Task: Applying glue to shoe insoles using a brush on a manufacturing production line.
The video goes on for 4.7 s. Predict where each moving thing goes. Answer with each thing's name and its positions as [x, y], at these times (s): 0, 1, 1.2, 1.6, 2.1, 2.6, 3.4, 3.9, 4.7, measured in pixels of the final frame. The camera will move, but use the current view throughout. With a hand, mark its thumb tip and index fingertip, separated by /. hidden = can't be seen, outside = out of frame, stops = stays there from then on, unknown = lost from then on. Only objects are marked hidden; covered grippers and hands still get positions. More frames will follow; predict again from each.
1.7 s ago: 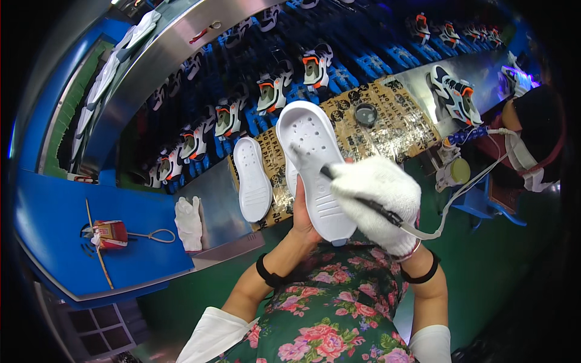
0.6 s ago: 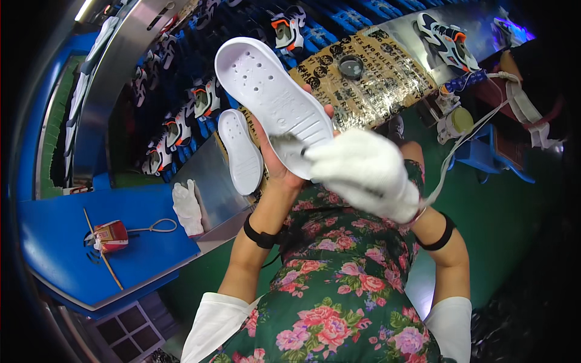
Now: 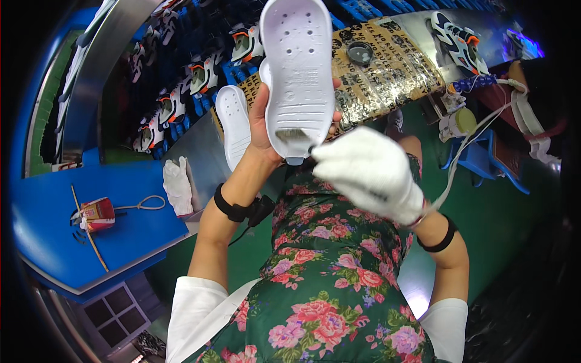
black-handled glue brush: [329, 161] [341, 159] [347, 151] [397, 71] [398, 114] [366, 108] [392, 108] [411, 97] [400, 118]
white shoe sole: [298, 77] [323, 66] [315, 71] [331, 110] [280, 78] outside stops
white shoe sole: hidden hidden hidden hidden hidden hidden hidden outside [353, 186]
left hand: [248, 81]/[312, 64] [268, 65]/[334, 60] [274, 74]/[331, 68] [296, 97]/[349, 104] [239, 88]/[292, 69] outside unknown
right hand: [336, 176]/[326, 170] [337, 169]/[336, 159] [351, 161]/[348, 151] [383, 76]/[382, 63] [410, 119]/[411, 105] [372, 111]/[370, 99] [389, 106]/[387, 97] [412, 98]/[410, 88] [394, 126]/[391, 107]

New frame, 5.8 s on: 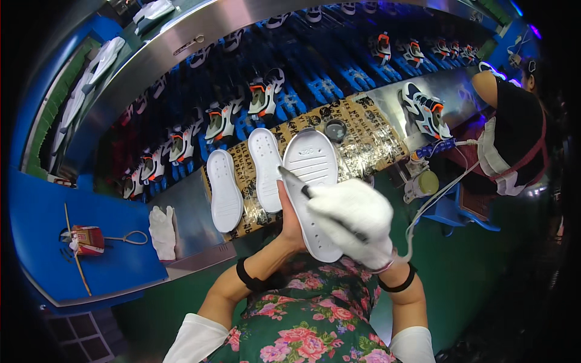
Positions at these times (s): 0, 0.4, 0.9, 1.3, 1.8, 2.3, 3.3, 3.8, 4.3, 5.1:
black-handled glue brush: [320, 201] [333, 191] [317, 219] [316, 229] [318, 228] [319, 236] [351, 181] [360, 167] [339, 186] [335, 210]
white shoe sole: [313, 193] [306, 187] [302, 180] [293, 169] [294, 165] [312, 169] [310, 186] [328, 183] [320, 180] [314, 149]
left hand: [277, 179]/[329, 172] [265, 172]/[314, 160] [260, 165]/[318, 166] [252, 159]/[311, 170] [253, 147]/[307, 147] [272, 137]/[331, 156] [290, 190]/[320, 181] [297, 184]/[337, 178] [295, 182]/[331, 176] [279, 154]/[327, 138]
right hand: [328, 212]/[319, 197] [334, 207]/[330, 194] [319, 233]/[312, 226] [320, 244]/[317, 235] [321, 242]/[316, 236] [323, 250]/[320, 245] [354, 184]/[355, 173] [358, 176]/[358, 161] [340, 201]/[339, 190] [339, 226]/[338, 216]

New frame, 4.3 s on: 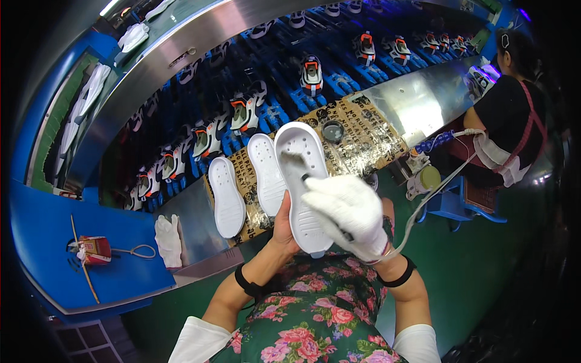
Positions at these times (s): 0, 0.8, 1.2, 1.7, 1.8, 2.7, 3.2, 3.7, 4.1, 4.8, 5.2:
black-handled glue brush: [316, 192] [315, 216] [332, 207] [315, 235] [325, 219] [326, 219] [338, 204] [350, 182] [375, 153] [351, 170] [363, 166]
white shoe sole: [305, 187] [289, 157] [287, 159] [291, 149] [294, 149] [322, 146] [309, 144] [288, 156] [137, 10] [164, 3] [142, 14]
left hand: [282, 189]/[318, 181] [262, 165]/[309, 145] [255, 160]/[309, 144] [258, 148]/[312, 143] [259, 148]/[313, 143] [282, 152]/[322, 144] [283, 140]/[319, 142] [265, 156]/[302, 149] [123, 36]/outside [187, 16]/[142, 2] outside
right hand: [319, 207]/[314, 197] [320, 232]/[317, 222] [330, 216]/[329, 207] [321, 240]/[318, 233] [325, 231]/[324, 222] [330, 234]/[324, 226] [338, 213]/[338, 202] [356, 190]/[355, 178] [381, 156]/[381, 146] [353, 169]/[353, 161] [362, 166]/[361, 157]

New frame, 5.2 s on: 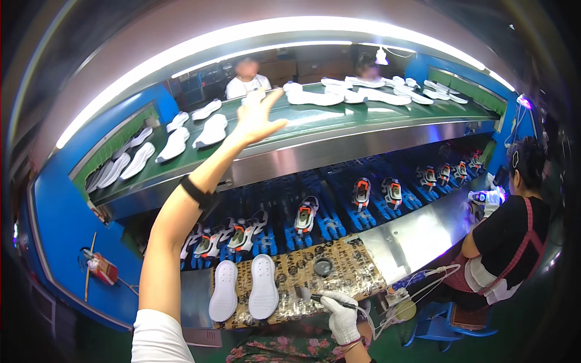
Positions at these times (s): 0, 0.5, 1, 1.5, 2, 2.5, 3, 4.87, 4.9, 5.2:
black-handled glue brush: [325, 299] [346, 297] [339, 297] [334, 293] [329, 280] [294, 312] [314, 301] [271, 317] [282, 315] [274, 320]
white shoe sole: [314, 97] [344, 96] [324, 105] [285, 137] [247, 296] [278, 349] [288, 343] [281, 317] stops
left hand: [284, 124]/[279, 91] [340, 116]/[339, 109] [321, 121]/[318, 118] [256, 154]/[252, 145] [231, 258]/[235, 261] [279, 331]/[293, 329] [294, 328]/[305, 329] [259, 300]/[300, 299] stops
right hand: [324, 300]/[325, 293] [343, 297]/[345, 290] [338, 297]/[339, 291] [338, 294]/[338, 286] [337, 285]/[340, 274] [299, 317]/[301, 306] [322, 303]/[321, 293] [281, 324]/[277, 316] [282, 322]/[280, 315] [280, 329]/[273, 323]

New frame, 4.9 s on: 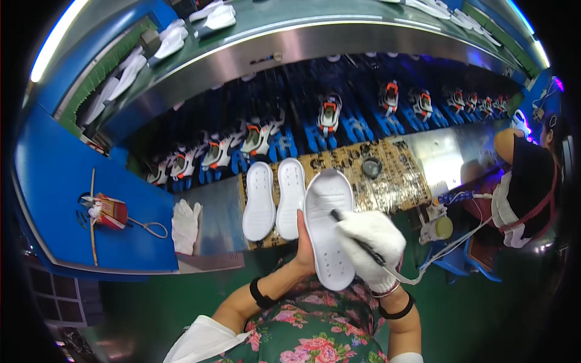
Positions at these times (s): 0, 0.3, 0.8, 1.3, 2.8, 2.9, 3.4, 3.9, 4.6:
black-handled glue brush: [347, 226] [335, 234] [356, 222] [334, 257] [335, 281] [340, 263] [370, 234] [368, 222] [387, 224]
white shoe sole: [330, 229] [332, 227] [328, 220] [321, 207] [344, 215] [345, 215] [329, 190] [317, 227] [353, 224]
left hand: [296, 209]/[341, 204] [297, 206]/[342, 203] [289, 195]/[341, 194] [290, 190]/[348, 203] [322, 173]/[365, 211] [327, 174]/[365, 213] [321, 170]/[346, 183] [296, 207]/[327, 217] [325, 216]/[369, 225]
right hand: [345, 236]/[347, 226] [341, 245]/[338, 237] [358, 238]/[357, 226] [338, 268]/[337, 260] [336, 293]/[332, 288] [341, 275]/[338, 268] [368, 235]/[365, 226] [370, 220]/[369, 212] [383, 233]/[388, 220]

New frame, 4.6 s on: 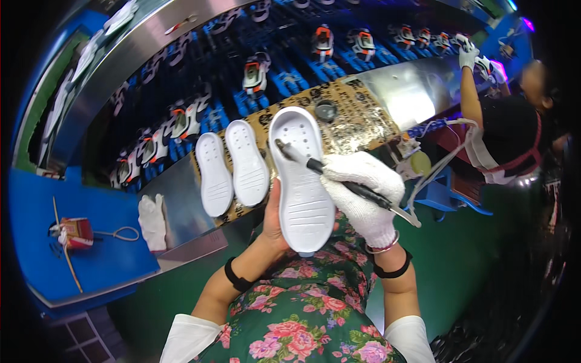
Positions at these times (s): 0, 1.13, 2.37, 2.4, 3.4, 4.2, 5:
black-handled glue brush: [330, 173] [294, 187] [309, 195] [305, 200] [316, 214] [323, 207] [376, 157]
white shoe sole: [301, 180] [286, 160] [271, 140] [272, 139] [312, 144] [315, 131] [250, 112]
left hand: [267, 177]/[321, 177] [257, 162]/[303, 149] [241, 142]/[295, 135] [241, 142]/[295, 136] [271, 137]/[320, 137] [288, 129]/[321, 133] [211, 125]/[273, 99]
right hand: [329, 184]/[330, 168] [306, 204]/[300, 192] [307, 219]/[305, 213] [306, 221]/[303, 215] [322, 230]/[317, 219] [324, 216]/[323, 206] [385, 166]/[389, 155]

